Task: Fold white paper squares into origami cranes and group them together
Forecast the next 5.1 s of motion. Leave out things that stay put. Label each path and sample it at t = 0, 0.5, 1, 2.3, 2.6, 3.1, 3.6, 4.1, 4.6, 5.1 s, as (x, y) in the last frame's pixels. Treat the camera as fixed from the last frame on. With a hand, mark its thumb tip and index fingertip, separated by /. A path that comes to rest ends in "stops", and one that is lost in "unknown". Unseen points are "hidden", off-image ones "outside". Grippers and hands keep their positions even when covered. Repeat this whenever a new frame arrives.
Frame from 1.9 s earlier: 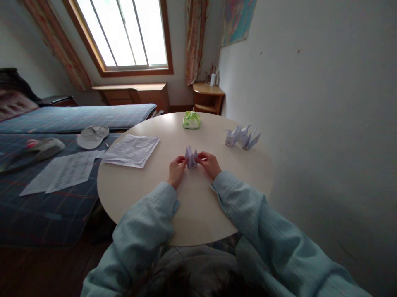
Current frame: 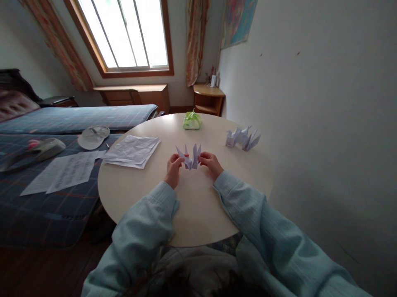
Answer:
white origami crane: (191, 161) (192, 162) (192, 163) (194, 160) (194, 160) (192, 161) (191, 159) (191, 157) (192, 157) (210, 151)
right hand: (197, 158)/(198, 159) (198, 158)/(199, 159) (197, 159)/(198, 160) (198, 156)/(200, 157) (198, 156)/(200, 156) (195, 161)/(198, 159) (197, 159)/(199, 157) (198, 156)/(200, 155) (198, 156)/(201, 155) (215, 151)/(217, 152)

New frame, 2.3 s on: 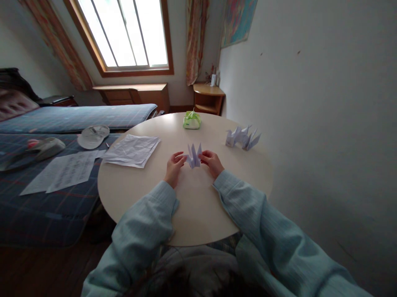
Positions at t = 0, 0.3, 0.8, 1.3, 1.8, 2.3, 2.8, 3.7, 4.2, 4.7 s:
white origami crane: (194, 159) (194, 159) (192, 160) (191, 159) (191, 156) (191, 157) (210, 151) (224, 148) (231, 146) (229, 145)
left hand: (187, 157)/(184, 154) (190, 159)/(187, 156) (189, 159)/(187, 158) (187, 158)/(185, 158) (185, 156)/(182, 156) (186, 156)/(184, 156) (179, 155)/(180, 155) (168, 155)/(170, 154) (163, 157)/(162, 150) (147, 157)/(143, 154)
right hand: (198, 155)/(200, 157) (198, 156)/(200, 156) (195, 160)/(198, 158) (197, 158)/(199, 157) (198, 156)/(200, 154) (198, 155)/(201, 154) (215, 150)/(217, 151) unknown

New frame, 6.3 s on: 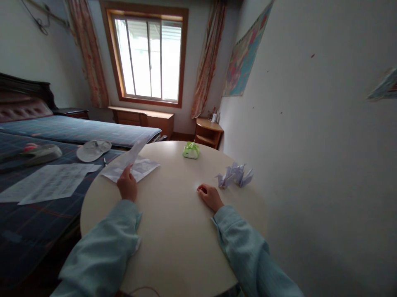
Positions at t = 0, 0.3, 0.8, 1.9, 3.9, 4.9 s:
creased white paper square: (133, 154) (169, 164) (179, 182) (182, 196) (183, 197) (178, 189)
left hand: (131, 174)/(134, 164) (163, 184)/(171, 182) (180, 200)/(186, 198) (179, 201)/(176, 186) (178, 201)/(179, 189) (164, 183)/(164, 182)
right hand: (200, 190)/(198, 191) (202, 188)/(199, 187) (192, 191)/(192, 183) (189, 203)/(190, 186) unknown

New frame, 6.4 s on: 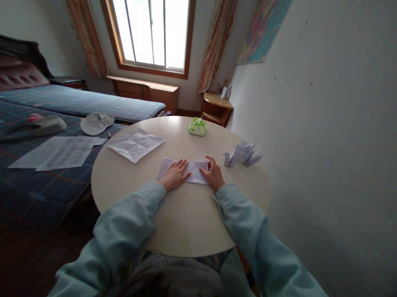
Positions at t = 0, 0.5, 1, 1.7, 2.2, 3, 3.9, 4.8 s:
left hand: (191, 173)/(189, 163) (183, 165)/(189, 159) (185, 166)/(191, 163) (189, 169)/(190, 163) (190, 165)/(191, 159) (189, 164)/(184, 155) (190, 163)/(185, 157) (193, 160)/(190, 152)
right hand: (201, 169)/(204, 157) (198, 173)/(190, 170) (194, 177)/(188, 177) (190, 176)/(192, 179) (194, 166)/(191, 163) (190, 165)/(189, 158) (190, 168)/(193, 159) (194, 161)/(194, 158)

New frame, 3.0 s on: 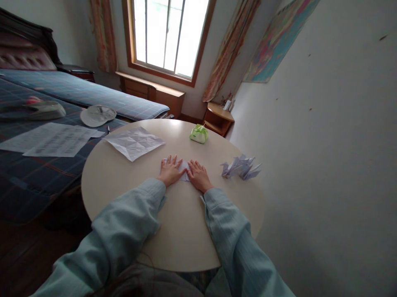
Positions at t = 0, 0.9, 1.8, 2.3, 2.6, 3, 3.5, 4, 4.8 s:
creased white paper square: (184, 169) (186, 171) (191, 175) (192, 170) (194, 170) (193, 172) (197, 167) (189, 166) (187, 171)
left hand: (186, 169)/(182, 160) (188, 169)/(183, 161) (191, 166)/(189, 158) (192, 167)/(193, 161) (194, 169)/(194, 165) (193, 167)/(190, 172) (185, 160)/(186, 161) (180, 160)/(177, 152) (185, 168)/(183, 155)
right hand: (187, 171)/(187, 163) (186, 174)/(190, 165) (192, 167)/(192, 164) (197, 163)/(197, 161) (200, 163)/(199, 162) (199, 162)/(199, 163) (207, 159)/(207, 161) (187, 176)/(183, 176) (192, 167)/(194, 165)

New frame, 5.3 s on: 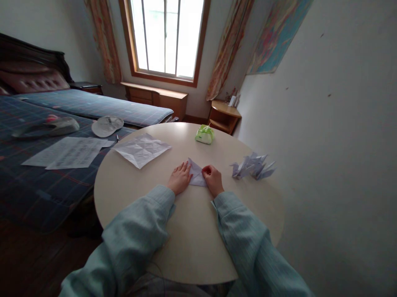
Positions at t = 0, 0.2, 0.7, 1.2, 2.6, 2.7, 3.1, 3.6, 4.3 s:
creased white paper square: (197, 175) (196, 175) (191, 181) (193, 183) (191, 181) (191, 182) (190, 182) (198, 171) (205, 167)
left hand: (192, 174)/(192, 165) (192, 175)/(192, 165) (186, 163)/(183, 157) (185, 161)/(184, 162) (189, 165)/(189, 161) (189, 163)/(189, 161) (185, 160)/(186, 159) (195, 172)/(193, 174) (193, 167)/(194, 167)
right hand: (203, 171)/(202, 171) (203, 172)/(199, 171) (196, 174)/(195, 173) (196, 171)/(196, 170) (194, 174)/(195, 172) (194, 174)/(194, 173) (195, 175)/(194, 175) (204, 166)/(205, 166) (213, 162)/(213, 163)

